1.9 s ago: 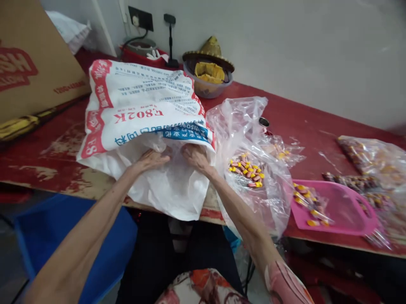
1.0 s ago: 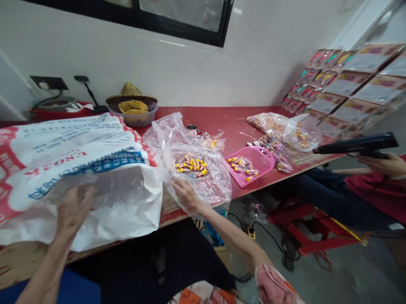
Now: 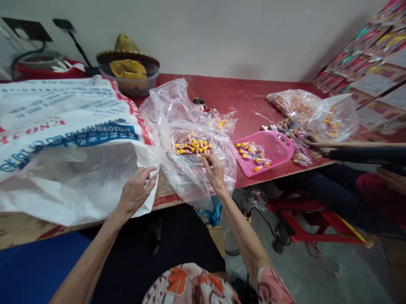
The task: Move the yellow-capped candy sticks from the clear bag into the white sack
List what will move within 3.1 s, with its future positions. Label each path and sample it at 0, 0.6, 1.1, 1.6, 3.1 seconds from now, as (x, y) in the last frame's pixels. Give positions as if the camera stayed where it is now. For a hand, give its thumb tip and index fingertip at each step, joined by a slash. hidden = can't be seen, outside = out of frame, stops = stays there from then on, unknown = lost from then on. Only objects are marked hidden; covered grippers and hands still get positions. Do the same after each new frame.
yellow-capped pink candy stick: (206, 155) (167, 182) hidden hidden (178, 177)
left hand: (155, 175)/(157, 169) (148, 187)/(152, 182) (163, 185)/(160, 185) (164, 180)/(160, 179) (162, 190)/(167, 183)
right hand: (199, 158)/(197, 158) (166, 180)/(167, 183) (186, 179)/(180, 177) (191, 179)/(185, 177) (178, 179)/(176, 177)

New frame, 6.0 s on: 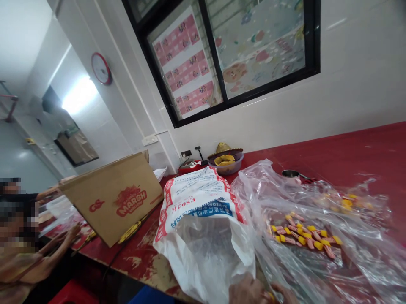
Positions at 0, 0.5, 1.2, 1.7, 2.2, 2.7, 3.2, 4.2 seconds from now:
yellow-capped pink candy stick: hidden hidden hidden hidden hidden (268, 299) (273, 292) (273, 290)
left hand: (263, 300)/(265, 290) (259, 282)/(263, 280) (267, 289)/(272, 288) (272, 285)/(270, 286) (267, 277)/(265, 282) (265, 268)/(261, 270) (278, 271)/(267, 267) (266, 265)/(257, 260)

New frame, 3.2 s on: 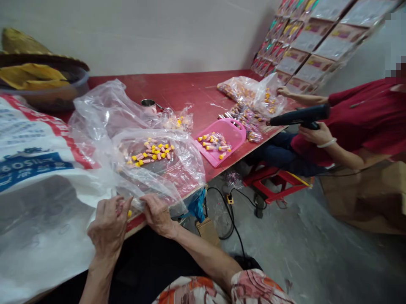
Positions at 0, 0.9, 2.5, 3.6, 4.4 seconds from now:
yellow-capped pink candy stick: (129, 214) (129, 212) (130, 214) (122, 232) hidden
yellow-capped pink candy stick: hidden (132, 204) (130, 207) (121, 222) hidden
yellow-capped pink candy stick: hidden hidden hidden (134, 205) (151, 180)
left hand: (131, 197)/(125, 199) (120, 200)/(114, 200) (120, 199)/(116, 197) (112, 211)/(110, 207) (116, 207)/(118, 202)
right hand: (146, 205)/(137, 199) (147, 205)/(139, 197) (165, 158)/(164, 153) (136, 206)/(128, 200) (151, 182)/(153, 174)

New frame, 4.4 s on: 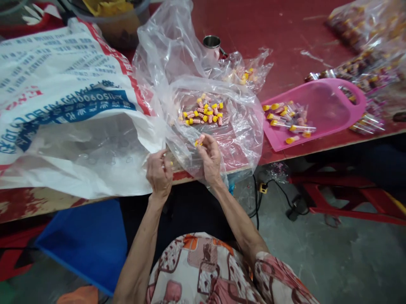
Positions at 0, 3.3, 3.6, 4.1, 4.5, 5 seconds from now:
yellow-capped pink candy stick: hidden (170, 165) (167, 174) hidden hidden hidden
yellow-capped pink candy stick: (199, 141) (172, 159) (171, 161) (163, 162) hidden hidden
left hand: (165, 157)/(166, 152) (163, 157)/(162, 158) (158, 158)/(157, 156) (158, 156)/(159, 153) (175, 154)/(177, 151) (174, 153)/(173, 153)
right hand: (199, 143)/(201, 135) (249, 91)/(242, 89) (213, 133)/(207, 130) (180, 154)/(177, 153) (179, 160)/(181, 155) (177, 160)/(180, 155)

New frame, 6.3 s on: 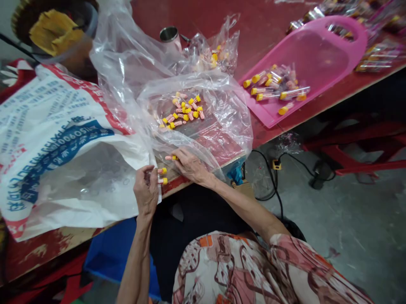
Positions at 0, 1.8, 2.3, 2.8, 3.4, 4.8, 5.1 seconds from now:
yellow-capped pink candy stick: (162, 181) (171, 164) hidden hidden hidden hidden hidden
yellow-capped pink candy stick: (162, 171) (177, 147) hidden hidden hidden hidden hidden
yellow-capped pink candy stick: (171, 158) hidden hidden (169, 158) (161, 171) (168, 173) (168, 173)
left hand: (155, 169)/(153, 167) (174, 136)/(171, 147) (296, 61)/(280, 60) (171, 170)/(168, 165) (103, 175)/(90, 169) (165, 172)/(164, 171) (166, 170)/(164, 170)

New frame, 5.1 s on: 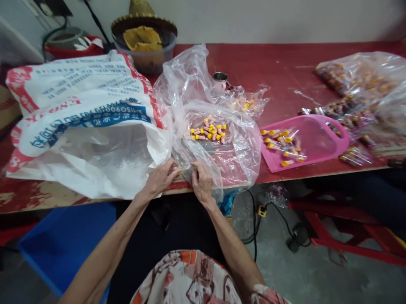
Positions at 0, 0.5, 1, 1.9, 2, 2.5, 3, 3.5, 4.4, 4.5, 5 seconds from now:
yellow-capped pink candy stick: (180, 173) (180, 173) (180, 174) (178, 175) (177, 175) (162, 173) (148, 172) (135, 171) (160, 179) (165, 179) (165, 185)
yellow-capped pink candy stick: hidden hidden hidden (183, 167) (184, 168) (183, 168) (184, 168) (183, 168) (182, 162) (182, 164) (170, 171)
left hand: (178, 170)/(176, 169) (179, 172)/(177, 174) (180, 166)/(178, 167) (176, 172)/(176, 172) (171, 168)/(171, 169) (173, 172)/(174, 172) (173, 178)/(174, 179) (130, 160)/(128, 158) (160, 166)/(152, 164) (163, 168)/(156, 166) (166, 170)/(160, 169)
right hand: (196, 169)/(189, 164) (196, 171)/(188, 166) (224, 136)/(222, 132) (183, 168)/(181, 169) (183, 169)/(181, 169) (185, 169)/(183, 169) (185, 169)/(184, 170) (185, 170)/(183, 170) (182, 161)/(183, 165) (183, 161)/(183, 165) (176, 171)/(173, 174)

